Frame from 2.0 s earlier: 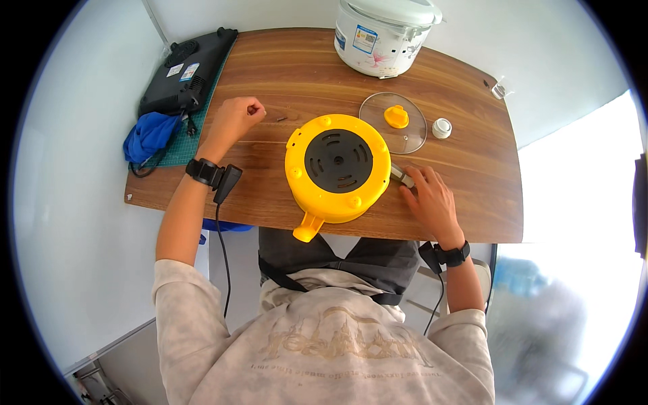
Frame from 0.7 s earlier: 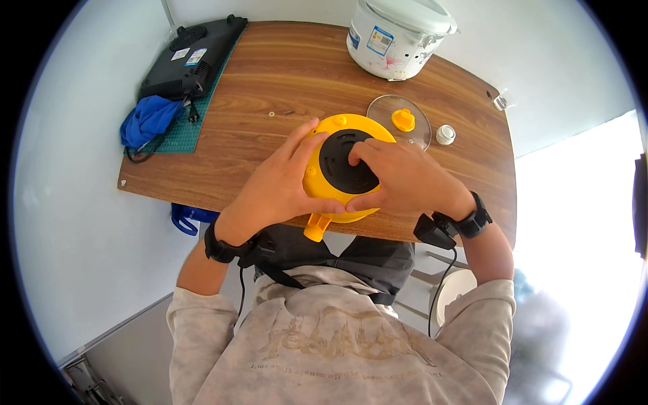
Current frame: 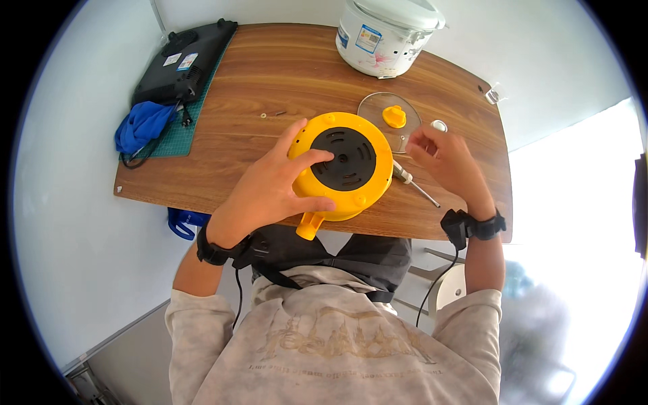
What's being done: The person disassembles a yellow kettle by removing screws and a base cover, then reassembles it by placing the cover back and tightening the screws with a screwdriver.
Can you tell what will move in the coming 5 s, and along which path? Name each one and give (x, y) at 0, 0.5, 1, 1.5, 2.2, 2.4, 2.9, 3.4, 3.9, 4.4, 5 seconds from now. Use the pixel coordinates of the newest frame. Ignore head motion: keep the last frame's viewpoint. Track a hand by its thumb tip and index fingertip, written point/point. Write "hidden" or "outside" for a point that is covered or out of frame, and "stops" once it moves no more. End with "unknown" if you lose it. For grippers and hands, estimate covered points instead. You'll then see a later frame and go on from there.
black round base cover: (342, 158) (342, 158) (342, 158) (342, 158) (342, 158) (342, 158) (341, 149) (340, 138) (307, 88) (238, 101) (243, 106)
gray screwdriver: (412, 183) (400, 171) (509, 176) (437, 216) (413, 234) (413, 232) (412, 231) (408, 228) (467, 211) (437, 178) (417, 185)
left hand: (333, 211)/(324, 159) (328, 207)/(332, 168) (330, 208)/(337, 165) (332, 210)/(338, 166) (332, 204)/(339, 159) (333, 203)/(341, 152) (326, 195)/(343, 149) (314, 171)/(334, 153) (285, 120)/(302, 102) (231, 115)/(232, 104) (238, 117)/(239, 109)
right hand: (406, 153)/(413, 147) (398, 179)/(401, 167) (473, 171)/(488, 151) (413, 219)/(429, 205) (399, 242)/(410, 235) (389, 235)/(409, 229) (388, 231)/(406, 230) (382, 228)/(395, 227) (432, 202)/(446, 196) (421, 180)/(432, 174) (404, 190)/(415, 180)

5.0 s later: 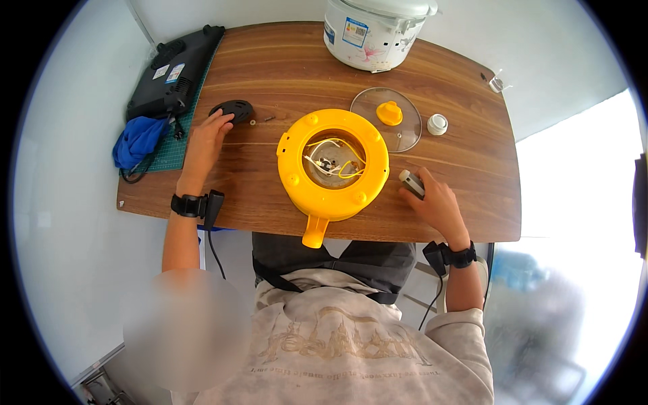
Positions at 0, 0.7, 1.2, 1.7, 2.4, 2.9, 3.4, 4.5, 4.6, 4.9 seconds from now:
yellow kettle body: (332, 167) (332, 167) (332, 167) (333, 172) (338, 180) (338, 176) (338, 174) (332, 178) stops
gray screwdriver: (414, 185) (406, 186) (425, 177) (404, 172) (408, 185) (411, 186) (415, 186) (405, 192) (405, 191) (402, 187)
left hand: (229, 124)/(229, 115) (232, 135)/(235, 118) (269, 155)/(268, 124) (301, 169)/(297, 137) (306, 208)/(303, 157) (307, 229)/(297, 152) (306, 231)/(296, 148) (298, 235)/(295, 166) (298, 234)/(295, 170) (301, 228)/(298, 164)
right hand: (403, 189)/(415, 178) (396, 193)/(411, 185) (408, 187)/(415, 171) (379, 185)/(391, 156) (383, 215)/(390, 153) (379, 223)/(394, 146) (380, 223)/(396, 144) (371, 228)/(389, 151) (371, 227)/(388, 150) (371, 221)/(386, 150)

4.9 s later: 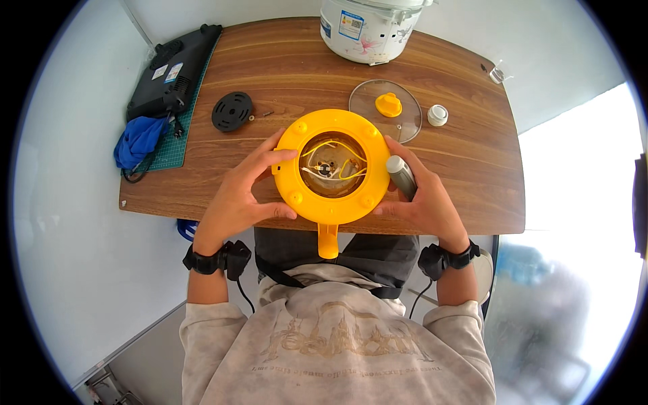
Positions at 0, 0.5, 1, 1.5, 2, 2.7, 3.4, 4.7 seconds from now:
yellow kettle body: (331, 168) (331, 169) (332, 168) (332, 168) (332, 168) (332, 168) (333, 169) (310, 171)
gray screwdriver: (402, 177) (401, 177) (422, 168) (416, 162) (413, 162) (422, 168) stops
left hand: (300, 221)/(296, 156) (299, 218)/(296, 153) (279, 175)/(277, 138) (268, 152)/(284, 148) (275, 156)/(285, 149) (278, 156)/(285, 149) (281, 154)/(289, 150) (242, 159)/(266, 153)
right hand: (371, 213)/(386, 140) (368, 213)/(383, 140) (418, 178)/(421, 150) (416, 172)/(415, 153) (412, 169)/(408, 148) (412, 176)/(415, 147) (384, 195)/(379, 181) (375, 167)/(358, 162)

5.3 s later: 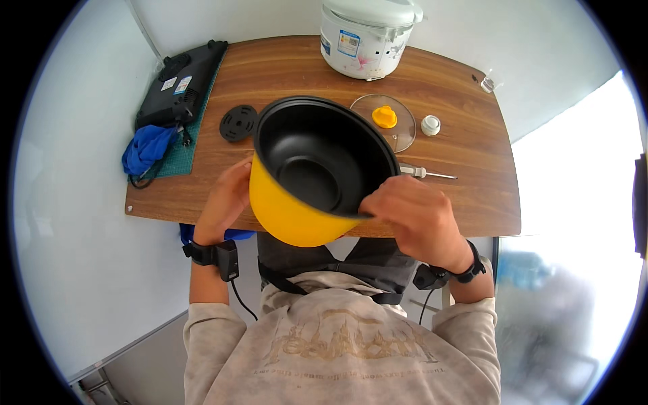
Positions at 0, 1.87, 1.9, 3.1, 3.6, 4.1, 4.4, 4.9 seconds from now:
black inner pot: (324, 157) (324, 180) (323, 179) (348, 146) (364, 151) (353, 158) (349, 170) (348, 174)
left hand: (250, 169)/(265, 159) (278, 158)/(262, 152) (278, 157)/(262, 152) (297, 96)/(309, 98) (315, 111)/(328, 108) (298, 146)/(302, 138) (292, 168)/(290, 156) (293, 177)/(291, 165)
right hand: (383, 215)/(366, 207) (371, 164)/(377, 143) (372, 163)/(377, 142) (396, 120)/(385, 115) (406, 126)/(393, 120) (400, 129)/(386, 123) (397, 138)/(388, 129) (393, 142)/(390, 128)

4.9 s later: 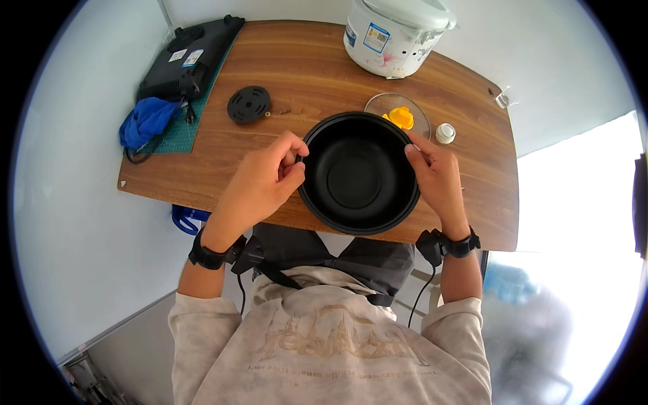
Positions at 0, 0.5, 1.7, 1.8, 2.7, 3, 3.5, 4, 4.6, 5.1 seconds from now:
yellow kettle body: (390, 119) (390, 119) (389, 118) (389, 117) (332, 162) (335, 166) (339, 174) (336, 177) stops
black inner pot: (359, 173) (357, 172) (352, 167) (350, 163) hidden hidden hidden hidden hidden hidden
left hand: (302, 170)/(302, 156) (315, 176)/(316, 162) (354, 231)/(341, 223) (352, 225)/(338, 216) (251, 153)/(272, 142) (283, 168)/(282, 141) (275, 162)/(287, 147) (273, 177)/(281, 163) (276, 178)/(283, 170) (278, 182)/(284, 168)
right hand: (408, 147)/(406, 132) (405, 150)/(400, 132) (403, 147)/(400, 129) (404, 143)/(399, 128) (412, 185)/(385, 137) (405, 180)/(385, 145) (406, 176)/(385, 151) (401, 163)/(377, 156) (389, 147)/(367, 159) (388, 148)/(369, 166)

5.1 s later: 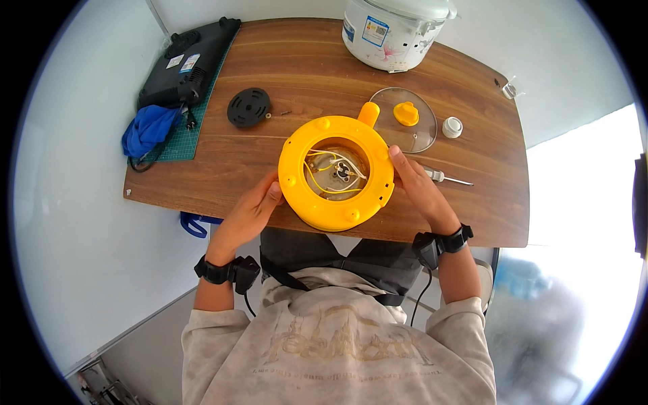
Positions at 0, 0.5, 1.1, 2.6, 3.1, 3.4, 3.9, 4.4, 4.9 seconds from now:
yellow kettle body: (336, 173) (336, 178) (348, 165) stops
black round base cover: (248, 107) (248, 107) (248, 107) (256, 95) (343, 141) (348, 155) (347, 154) (342, 154) (341, 154)
left hand: (280, 185)/(286, 170) (307, 228)/(294, 175) (323, 219)/(297, 172) (263, 121)/(248, 75) (332, 178)/(338, 110) (339, 191)/(347, 130) (337, 190)/(339, 135) (331, 188)/(335, 148) (335, 186)/(333, 158)
right hand: (392, 146)/(373, 164) (393, 153)/(368, 159) (399, 132)/(381, 149) (418, 182)/(419, 163) (405, 165)/(402, 141) (393, 165)/(390, 142) (386, 164)/(385, 137) (384, 165)/(384, 141) (385, 165)/(381, 147)

